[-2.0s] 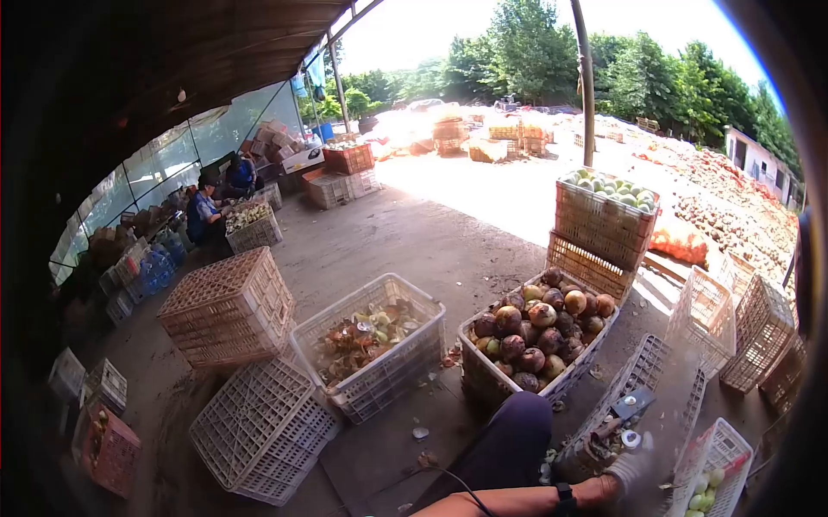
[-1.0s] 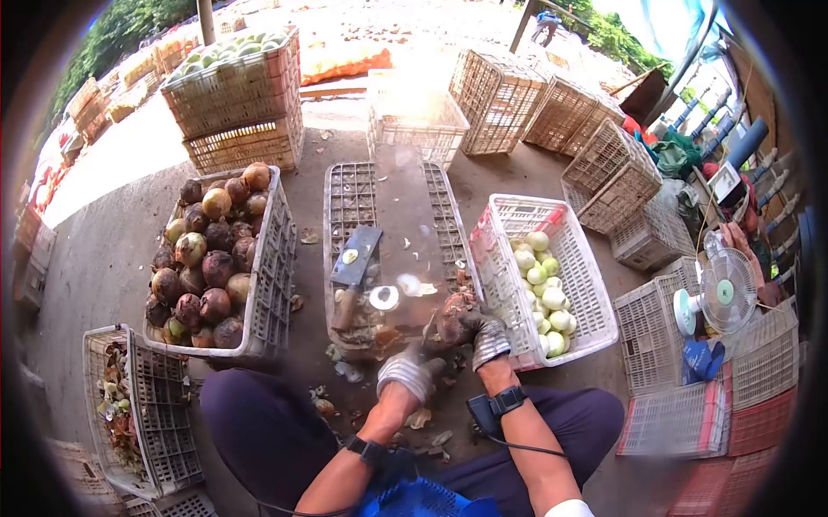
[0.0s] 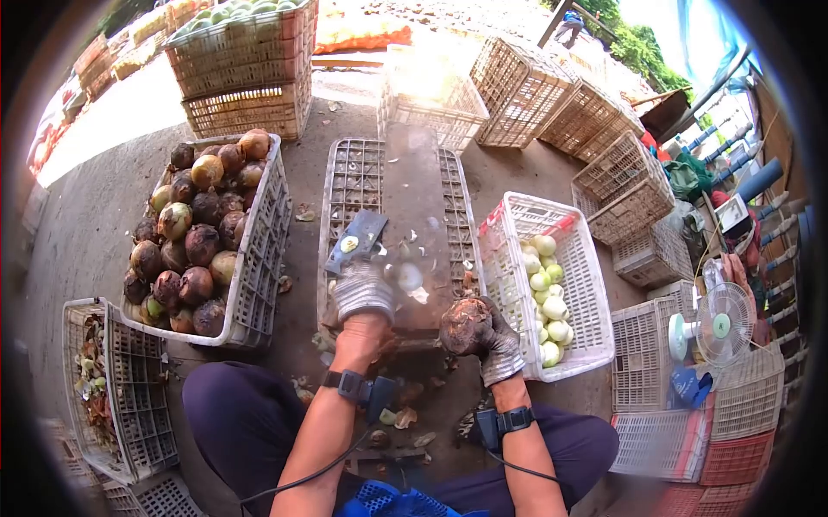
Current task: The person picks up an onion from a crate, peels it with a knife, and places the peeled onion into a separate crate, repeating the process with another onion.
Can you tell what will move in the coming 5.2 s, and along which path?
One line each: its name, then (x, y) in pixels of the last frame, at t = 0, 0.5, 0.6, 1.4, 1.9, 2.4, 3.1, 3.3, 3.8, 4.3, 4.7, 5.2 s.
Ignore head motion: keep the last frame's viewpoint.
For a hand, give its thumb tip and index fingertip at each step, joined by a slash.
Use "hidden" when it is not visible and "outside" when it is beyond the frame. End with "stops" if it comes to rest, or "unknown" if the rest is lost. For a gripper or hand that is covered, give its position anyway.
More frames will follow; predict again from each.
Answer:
large onion: (466, 326) (465, 319) (462, 319) (435, 307) (474, 312) (466, 307) (464, 311) (468, 310) (460, 306) (460, 311) (466, 314) (469, 316)
cleaver with wooden handle: (356, 246) (355, 248) (356, 247) (371, 258) (371, 258) (360, 253) (430, 272) (454, 323) (453, 322) (457, 298) (431, 287) (428, 293)
left hand: (387, 275)/(377, 259) (356, 293)/(350, 279) (359, 296)/(351, 279) (422, 317)/(421, 289) (458, 336)/(480, 315) (363, 291)/(347, 290) (412, 339)/(397, 320) (432, 391)/(416, 380) (423, 391)/(417, 378) (433, 366)/(424, 360) (437, 327)/(426, 329) (439, 341)/(422, 331)
right hand: (479, 326)/(478, 300) (470, 315)/(477, 297) (470, 315)/(476, 295) (472, 331)/(468, 305) (460, 315)/(481, 288) (466, 316)/(483, 280) (464, 307)/(479, 282) (467, 305)/(478, 284) (470, 303)/(479, 287) (467, 305)/(479, 284) (472, 317)/(483, 294) (475, 322)/(486, 301)

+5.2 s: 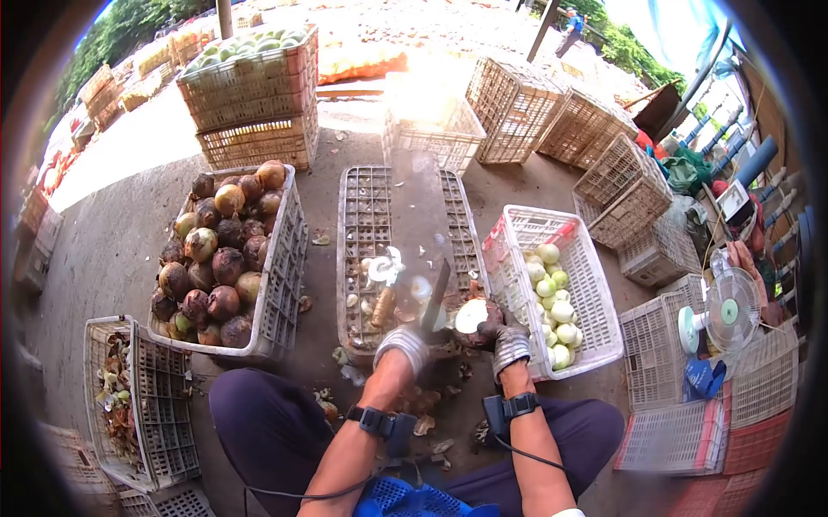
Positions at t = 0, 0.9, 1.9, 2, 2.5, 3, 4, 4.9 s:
large onion: (477, 322) (503, 328) (499, 327) (489, 330) (472, 339) (451, 322) (508, 333) (511, 343)
cleaver with wooden handle: (436, 299) (366, 255) (373, 266) stops
left hand: (447, 341)/(433, 335) (382, 287)/(362, 288) (441, 299)/(440, 280) (429, 303)/(428, 293) (486, 363)/(481, 328) (453, 337)/(440, 321) (399, 306)/(394, 300) (391, 307)/(389, 307)
right hand: (484, 327)/(493, 307) (532, 334)/(513, 311) (524, 337)/(511, 329) (498, 340)/(493, 330) (480, 350)/(485, 311) (452, 339)/(468, 309) (532, 337)/(516, 314) (535, 339)/(517, 316)

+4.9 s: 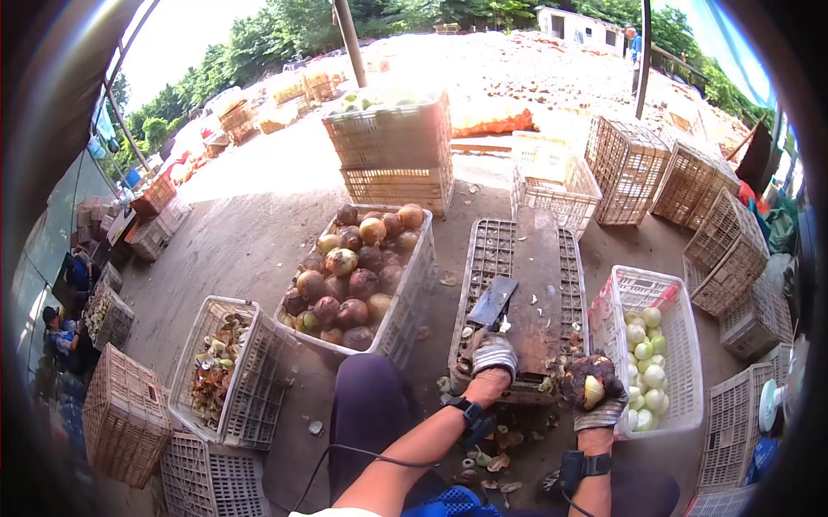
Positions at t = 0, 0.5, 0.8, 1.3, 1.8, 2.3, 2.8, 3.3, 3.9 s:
large onion: (590, 383) (592, 382) (598, 388) (606, 392) (607, 394) (615, 398) (608, 421) (600, 445) (601, 442)
curved peeling knife: (502, 321) (535, 308) (574, 379) (586, 426) (576, 415) (580, 421) (567, 432) (574, 435) (605, 437)
left hand: (499, 342)/(497, 344) (527, 338)/(528, 336) (551, 408)/(546, 391) (558, 446)/(544, 434) (551, 429)/(546, 423) (566, 428)/(560, 412) (546, 432)/(548, 416) (554, 413)/(563, 402) (549, 459)/(560, 447)
right hand: (611, 380)/(600, 359) (616, 381)/(606, 361) (619, 388)/(611, 364) (605, 397)/(612, 366) (610, 399)/(615, 364) (624, 405)/(623, 370) (627, 424)/(613, 395) (624, 434)/(606, 425) (602, 440)/(594, 418)

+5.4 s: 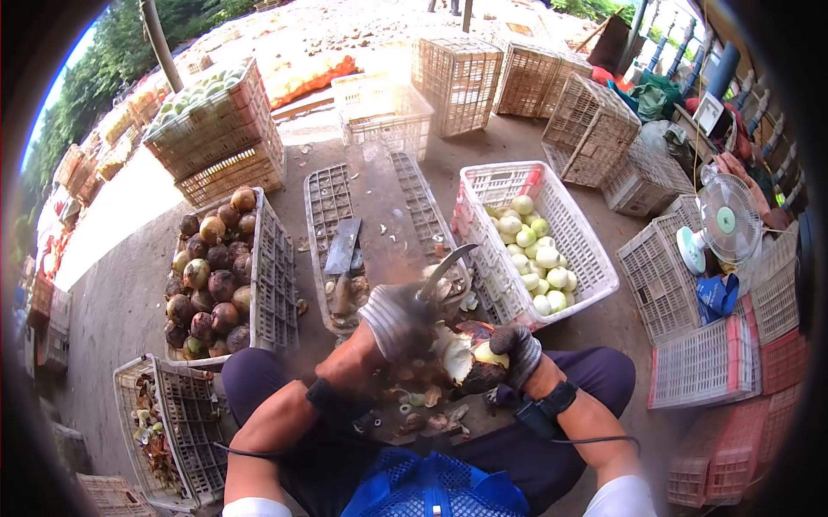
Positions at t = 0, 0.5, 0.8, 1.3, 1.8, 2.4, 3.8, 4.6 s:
large onion: (476, 357) (479, 353) (488, 358) (476, 335) (464, 335) (486, 317) (487, 320) (451, 321)
curved peeling knife: (440, 270) (427, 255) (412, 261) (449, 280) (449, 279) (436, 330) (418, 289) hidden
left hand: (436, 323)/(439, 311) (418, 307)/(418, 299) (401, 307)/(398, 297) (437, 326)/(440, 306) (441, 327)/(447, 298) (414, 334)/(413, 326) (413, 329)/(416, 324) (419, 305)/(423, 299)
right hand: (477, 369)/(459, 338) (482, 359)/(470, 336) (493, 361)/(480, 336) (490, 316)/(464, 307) (475, 336)/(455, 313) (505, 307)/(488, 295) (498, 352)/(482, 296) (455, 352)/(457, 307)

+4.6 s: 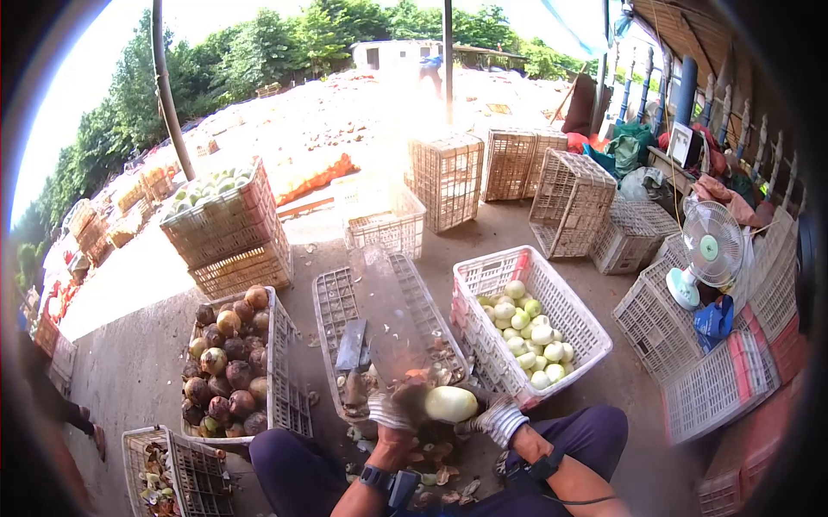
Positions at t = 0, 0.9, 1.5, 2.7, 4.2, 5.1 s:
large onion: (450, 405) (465, 403) (471, 395) (484, 382) (445, 419) (412, 433)
left hand: (421, 393)/(424, 388) (419, 396)/(423, 386) (380, 384)/(384, 369) (323, 393)/(323, 390) (414, 421)/(408, 410) (391, 430)/(389, 422)
right hand: (456, 430)/(455, 392) (482, 408)/(461, 385) (474, 405)/(463, 376) (482, 390)/(459, 367) (409, 415)/(388, 397) (362, 419)/(348, 402)

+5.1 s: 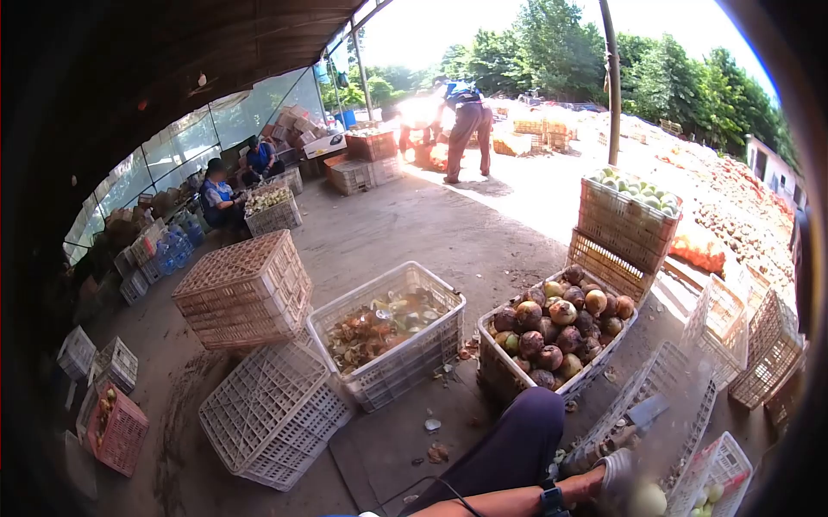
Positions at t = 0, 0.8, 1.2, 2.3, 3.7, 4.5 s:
curved peeling knife: hidden (658, 443) (661, 458) (662, 422) (642, 342) (448, 283)
strip of onion peel: hidden hidden hidden (649, 473) (652, 398) hidden
left hand: (632, 486)/(637, 481) (649, 470)/(647, 470) (642, 492)/(649, 481) (648, 467)/(651, 456) (646, 389)/(645, 381) (438, 318)/(435, 312)
right hand: (648, 463)/(642, 444) (649, 481)/(645, 463) (650, 500)/(646, 481) outside/(665, 494) (665, 511)/(656, 496) (658, 510)/(660, 492)

